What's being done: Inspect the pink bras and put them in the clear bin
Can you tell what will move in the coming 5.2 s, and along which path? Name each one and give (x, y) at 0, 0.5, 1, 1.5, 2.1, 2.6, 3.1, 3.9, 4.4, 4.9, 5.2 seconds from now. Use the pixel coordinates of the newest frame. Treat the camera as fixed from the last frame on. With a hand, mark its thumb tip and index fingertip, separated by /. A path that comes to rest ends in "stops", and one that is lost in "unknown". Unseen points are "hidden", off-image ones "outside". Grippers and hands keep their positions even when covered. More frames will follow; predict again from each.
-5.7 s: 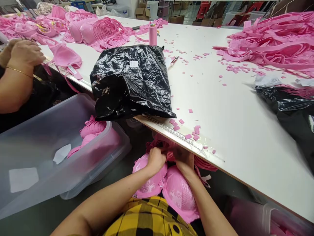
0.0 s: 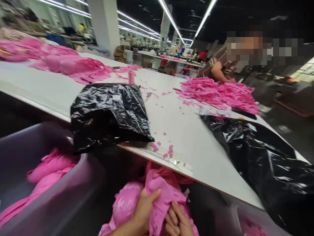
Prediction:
bunch of pink lace bras: (152, 202) (157, 204) (155, 208) (156, 208) (158, 205) (160, 208) (162, 211) (162, 212) (161, 214) (165, 212) (164, 210)
left hand: (162, 189)/(161, 182) (159, 186)/(157, 177) (162, 189)/(165, 186) (165, 223)/(164, 186) (168, 189)/(169, 195) unknown
right hand: (169, 203)/(165, 209) (167, 213)/outside (171, 204)/(169, 205) (173, 195)/(169, 197) (181, 222)/(171, 216) unknown

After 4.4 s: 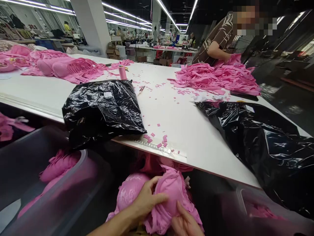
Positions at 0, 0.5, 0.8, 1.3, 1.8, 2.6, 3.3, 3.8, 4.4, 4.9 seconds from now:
bunch of pink lace bras: (156, 200) (159, 198) (158, 196) (155, 194) (152, 196) (150, 194) (149, 197) (153, 198) (154, 198) (153, 201)
left hand: (170, 196)/(169, 179) (174, 191)/(176, 181) (178, 198)/(177, 189) (155, 170)/(158, 168) (143, 172)/(143, 177) (145, 183)/(145, 167) (147, 186)/(148, 181) (146, 179)/(149, 182) (148, 180)/(150, 182) (151, 183)/(150, 183)
right hand: (176, 202)/outside (182, 212)/outside (181, 198)/(184, 234) (174, 216)/(163, 206) (168, 172)/(171, 180) (167, 191)/(165, 182) (163, 183)/(160, 179) (164, 178)/(159, 178) (167, 175)/(166, 172) (165, 183)/(165, 188)

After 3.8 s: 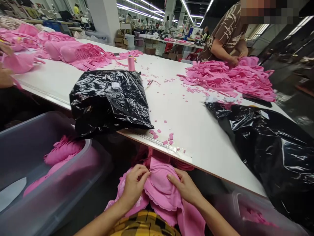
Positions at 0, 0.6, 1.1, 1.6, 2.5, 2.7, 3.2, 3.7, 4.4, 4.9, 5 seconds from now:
bunch of pink lace bras: (155, 191) (155, 192) (154, 194) (156, 194) (159, 190) (160, 190) (159, 191) (159, 193) (162, 192) (159, 190) (159, 190)
left hand: (149, 173)/(152, 176) (151, 174)/(153, 177) (153, 178)/(152, 177) (157, 189)/(150, 186) (158, 196)/(156, 193) (158, 191)/(151, 192) (159, 193)/(152, 195) (163, 200)/(156, 196) (161, 193)/(159, 188) (155, 180)/(152, 184) (158, 185)/(155, 181)
right hand: (167, 174)/(162, 173) (170, 172)/(168, 169) (167, 179)/(166, 183) (163, 186)/(163, 189) (159, 196)/(159, 201) (162, 195)/(159, 199) (159, 198)/(160, 198) (162, 200)/(161, 205) (170, 184)/(168, 185) (179, 186)/(182, 190) (179, 186)/(182, 189)

